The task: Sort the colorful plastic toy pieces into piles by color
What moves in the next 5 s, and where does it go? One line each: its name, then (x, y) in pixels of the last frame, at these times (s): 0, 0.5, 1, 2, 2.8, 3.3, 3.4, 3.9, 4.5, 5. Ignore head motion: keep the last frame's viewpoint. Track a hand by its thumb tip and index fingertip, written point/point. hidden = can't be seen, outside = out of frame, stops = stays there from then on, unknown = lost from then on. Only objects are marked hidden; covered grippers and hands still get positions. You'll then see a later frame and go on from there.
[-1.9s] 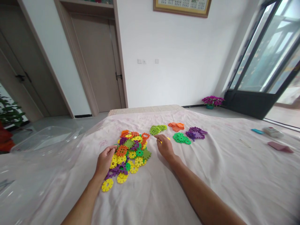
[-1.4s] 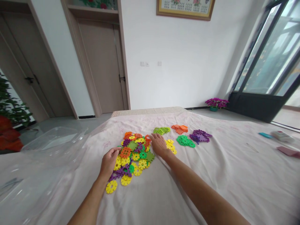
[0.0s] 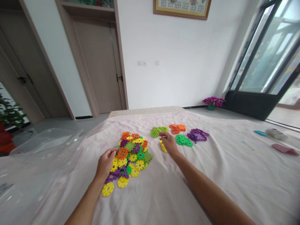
lime green square piece: (148, 157) (147, 156) (154, 149) (158, 132) stops
orange square piece: hidden hidden hidden (144, 146) (144, 146) (145, 149) (146, 146) (152, 148) (153, 144) (157, 143)
right hand: (162, 138)/(159, 134) (144, 161)/(145, 152) (155, 146)/(154, 142) (163, 137)/(163, 141) (147, 152)/(143, 144) (149, 150)/(150, 151) (150, 146)/(151, 148) (155, 140)/(158, 146) (155, 138)/(156, 142) (159, 141)/(160, 141)

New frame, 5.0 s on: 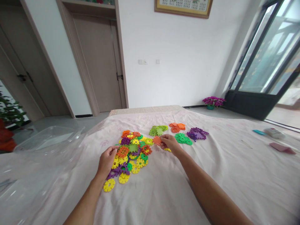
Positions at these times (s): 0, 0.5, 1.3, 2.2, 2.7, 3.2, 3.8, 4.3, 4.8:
orange square piece: (157, 141) (174, 127) (174, 127) hidden hidden hidden hidden hidden hidden
orange gear piece: (147, 150) (147, 150) (148, 146) (174, 128) (174, 128) hidden hidden hidden hidden
green snowflake disc: (142, 144) (142, 144) (142, 144) (142, 144) (142, 144) (146, 151) (164, 136) hidden hidden
right hand: (160, 140)/(160, 139) (172, 135)/(173, 132) (149, 148)/(148, 149) (167, 136)/(168, 133) (149, 153)/(143, 143) (150, 152)/(147, 153) (167, 136)/(164, 134) (173, 136)/(170, 133) (149, 152)/(147, 150)

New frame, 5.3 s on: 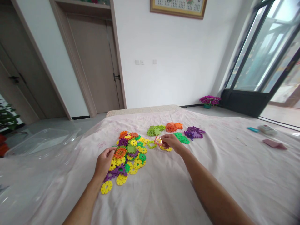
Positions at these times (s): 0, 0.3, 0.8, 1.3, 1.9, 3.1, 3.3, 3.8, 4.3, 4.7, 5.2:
orange gear piece: (158, 141) (171, 127) (171, 127) hidden hidden hidden hidden hidden hidden hidden hidden
lime green square frame: (152, 144) (152, 144) (152, 146) (153, 145) (150, 135) (149, 132) (149, 132) (149, 132) (149, 132) hidden hidden
yellow snowflake disc: (143, 151) (143, 151) (143, 151) (143, 151) (143, 151) (143, 151) (147, 148) (165, 140) hidden hidden hidden
yellow snowflake disc: (138, 163) (138, 163) (138, 163) (138, 163) (138, 163) (138, 163) (138, 163) (138, 163) (138, 163) (138, 163) (152, 143)
right hand: (160, 138)/(160, 140) (169, 132)/(170, 131) (151, 151)/(150, 147) (153, 147)/(150, 146) (156, 138)/(155, 135) (147, 148)/(147, 151) (152, 142)/(151, 146) (164, 138)/(162, 136) (147, 158)/(143, 157) (138, 170)/(136, 164) (153, 142)/(150, 141)

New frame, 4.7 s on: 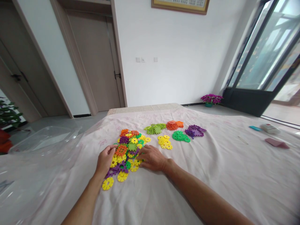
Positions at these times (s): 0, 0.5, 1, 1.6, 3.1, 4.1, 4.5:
yellow snowflake disc: (139, 161) (153, 141) (154, 142) hidden hidden hidden hidden
yellow snowflake disc: hidden (139, 157) (139, 157) (139, 157) (139, 157) (159, 138) hidden
right hand: (139, 167)/(136, 162) (154, 140)/(151, 139) (153, 143)/(151, 142) (148, 148)/(149, 147) (143, 167)/(143, 156) (160, 137)/(157, 136) (144, 155)/(144, 151)

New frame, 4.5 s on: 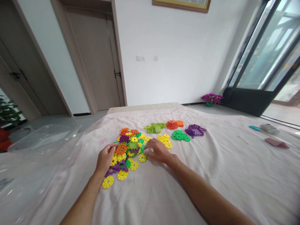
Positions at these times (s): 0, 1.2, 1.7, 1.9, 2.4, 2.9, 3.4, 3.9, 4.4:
yellow snowflake disc: (142, 158) (161, 138) hidden hidden hidden hidden hidden hidden hidden
green snowflake disc: (142, 148) (142, 148) (142, 148) (142, 148) (144, 149) (151, 142) (179, 133) hidden hidden
right hand: (144, 154)/(144, 150) (163, 134)/(161, 135) (146, 150)/(144, 146) (145, 154)/(143, 149) (144, 154)/(145, 148) (153, 141)/(152, 142) (181, 131)/(179, 130) (146, 155)/(146, 151) (145, 161)/(145, 154)

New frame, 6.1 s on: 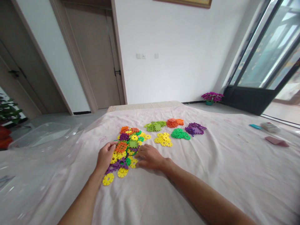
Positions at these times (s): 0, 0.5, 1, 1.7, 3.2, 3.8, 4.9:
yellow snowflake disc: (134, 163) (134, 162) (153, 141) hidden hidden hidden hidden
yellow snowflake disc: (123, 172) (123, 172) (123, 172) (123, 172) (123, 172) (139, 172) (153, 142)
yellow snowflake disc: (108, 179) (108, 179) (108, 179) (113, 184) stops
orange gear piece: (121, 147) (121, 147) (121, 147) (131, 145) stops
purple frame piece: (112, 167) (112, 167) (112, 167) (125, 169) stops
right hand: (136, 167)/(136, 159) (137, 163)/(137, 159) (156, 139)/(154, 139) (146, 148)/(143, 148) (164, 132)/(164, 133) (141, 170)/(142, 162) (155, 139)/(153, 141)

